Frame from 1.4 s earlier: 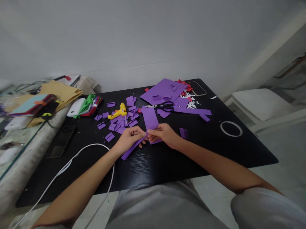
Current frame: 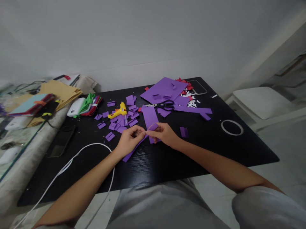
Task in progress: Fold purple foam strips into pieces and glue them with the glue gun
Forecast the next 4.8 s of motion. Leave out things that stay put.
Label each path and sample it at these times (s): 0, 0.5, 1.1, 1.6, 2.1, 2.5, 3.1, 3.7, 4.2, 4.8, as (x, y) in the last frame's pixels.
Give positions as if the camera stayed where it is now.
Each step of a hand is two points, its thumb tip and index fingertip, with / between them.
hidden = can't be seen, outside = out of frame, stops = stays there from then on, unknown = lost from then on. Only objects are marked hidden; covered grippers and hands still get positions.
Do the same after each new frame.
folded purple foam strip: (142, 139) (144, 137) (144, 137) (146, 134) (147, 133) (147, 133) (147, 133) (147, 133) (147, 134) (150, 130)
right hand: (145, 133)/(149, 134) (149, 126)/(152, 129) (146, 132)/(147, 135) (146, 129)/(149, 133) (146, 132)/(148, 135) (147, 131)/(148, 135) (146, 133)/(148, 135) (148, 127)/(152, 129) (148, 128)/(151, 130) (150, 124)/(153, 128)

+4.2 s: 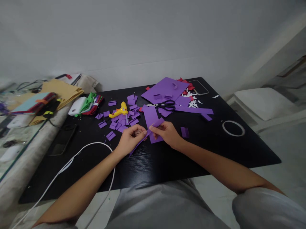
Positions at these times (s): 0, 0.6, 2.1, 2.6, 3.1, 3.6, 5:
folded purple foam strip: (147, 134) (150, 130) (153, 126) (154, 126) (155, 124) (156, 123) (158, 120)

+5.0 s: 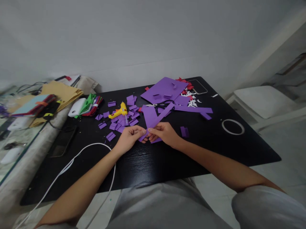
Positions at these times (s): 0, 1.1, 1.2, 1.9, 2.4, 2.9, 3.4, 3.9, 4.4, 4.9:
folded purple foam strip: (157, 120) (160, 118) (161, 117) (162, 115) (163, 116) (162, 116) (155, 124) (152, 128) (149, 134) (144, 143)
right hand: (147, 129)/(149, 132) (148, 128)/(150, 132) (149, 127)/(151, 130) (149, 126)/(151, 128) (146, 130)/(149, 131) (151, 123)/(152, 125) (147, 130)/(149, 131) (150, 126)/(152, 128) (153, 120)/(154, 122) (148, 127)/(150, 131)

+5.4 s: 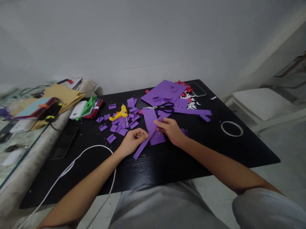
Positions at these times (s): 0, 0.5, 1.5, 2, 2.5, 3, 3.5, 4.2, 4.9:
folded purple foam strip: (150, 135) (146, 134) (147, 135) (149, 134) (147, 133) (144, 134) (146, 127) (147, 128) (147, 130)
left hand: (150, 136)/(148, 137) (148, 133)/(147, 132) (149, 136)/(143, 132) (145, 135)/(149, 134) (149, 140)/(148, 124) (142, 129)/(141, 129) (142, 129)/(139, 126) (143, 130)/(142, 130) (143, 132)/(138, 130)
right hand: (153, 122)/(154, 124) (149, 132)/(148, 127) (147, 136)/(150, 132) (149, 131)/(152, 126) (148, 136)/(149, 127) (147, 138)/(148, 124) (150, 129)/(152, 126) stops

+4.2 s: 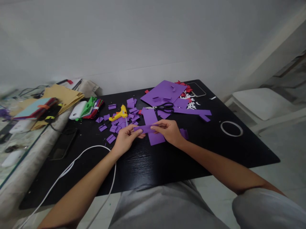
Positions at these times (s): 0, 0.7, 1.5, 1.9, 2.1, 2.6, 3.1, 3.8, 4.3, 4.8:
right hand: (151, 128)/(152, 126) (150, 129)/(151, 127) (150, 128)/(152, 127) (151, 127)/(153, 126) (151, 126)/(153, 125) (152, 125)/(154, 125) (152, 124)/(154, 125) (153, 123)/(155, 124) (153, 122)/(155, 123) (153, 121)/(156, 123)

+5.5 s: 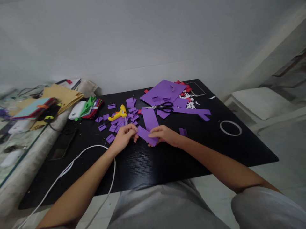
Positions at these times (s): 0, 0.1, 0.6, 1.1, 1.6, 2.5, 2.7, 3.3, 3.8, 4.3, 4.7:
folded purple foam strip: (147, 135) (151, 139) (150, 137) (151, 136) (150, 136) (149, 136) (149, 137) (145, 135) (148, 138) (148, 140) (149, 144)
left hand: (140, 129)/(137, 134) (142, 132)/(140, 137) (142, 132)/(143, 129) (141, 132)/(143, 130) (140, 130)/(140, 130) (141, 130)/(139, 132) (142, 130)/(140, 132) (140, 127)/(139, 131) (142, 129)/(141, 132) (143, 131)/(142, 133) (145, 135)/(144, 137)
right hand: (146, 137)/(148, 139) (145, 140)/(145, 142) (146, 134)/(143, 138) (146, 133)/(144, 138) (147, 133)/(145, 138) (144, 133)/(145, 138) (144, 134)/(145, 139) (143, 139)/(145, 142) (143, 140)/(146, 141) (150, 130)/(154, 122) (172, 127)/(164, 146)

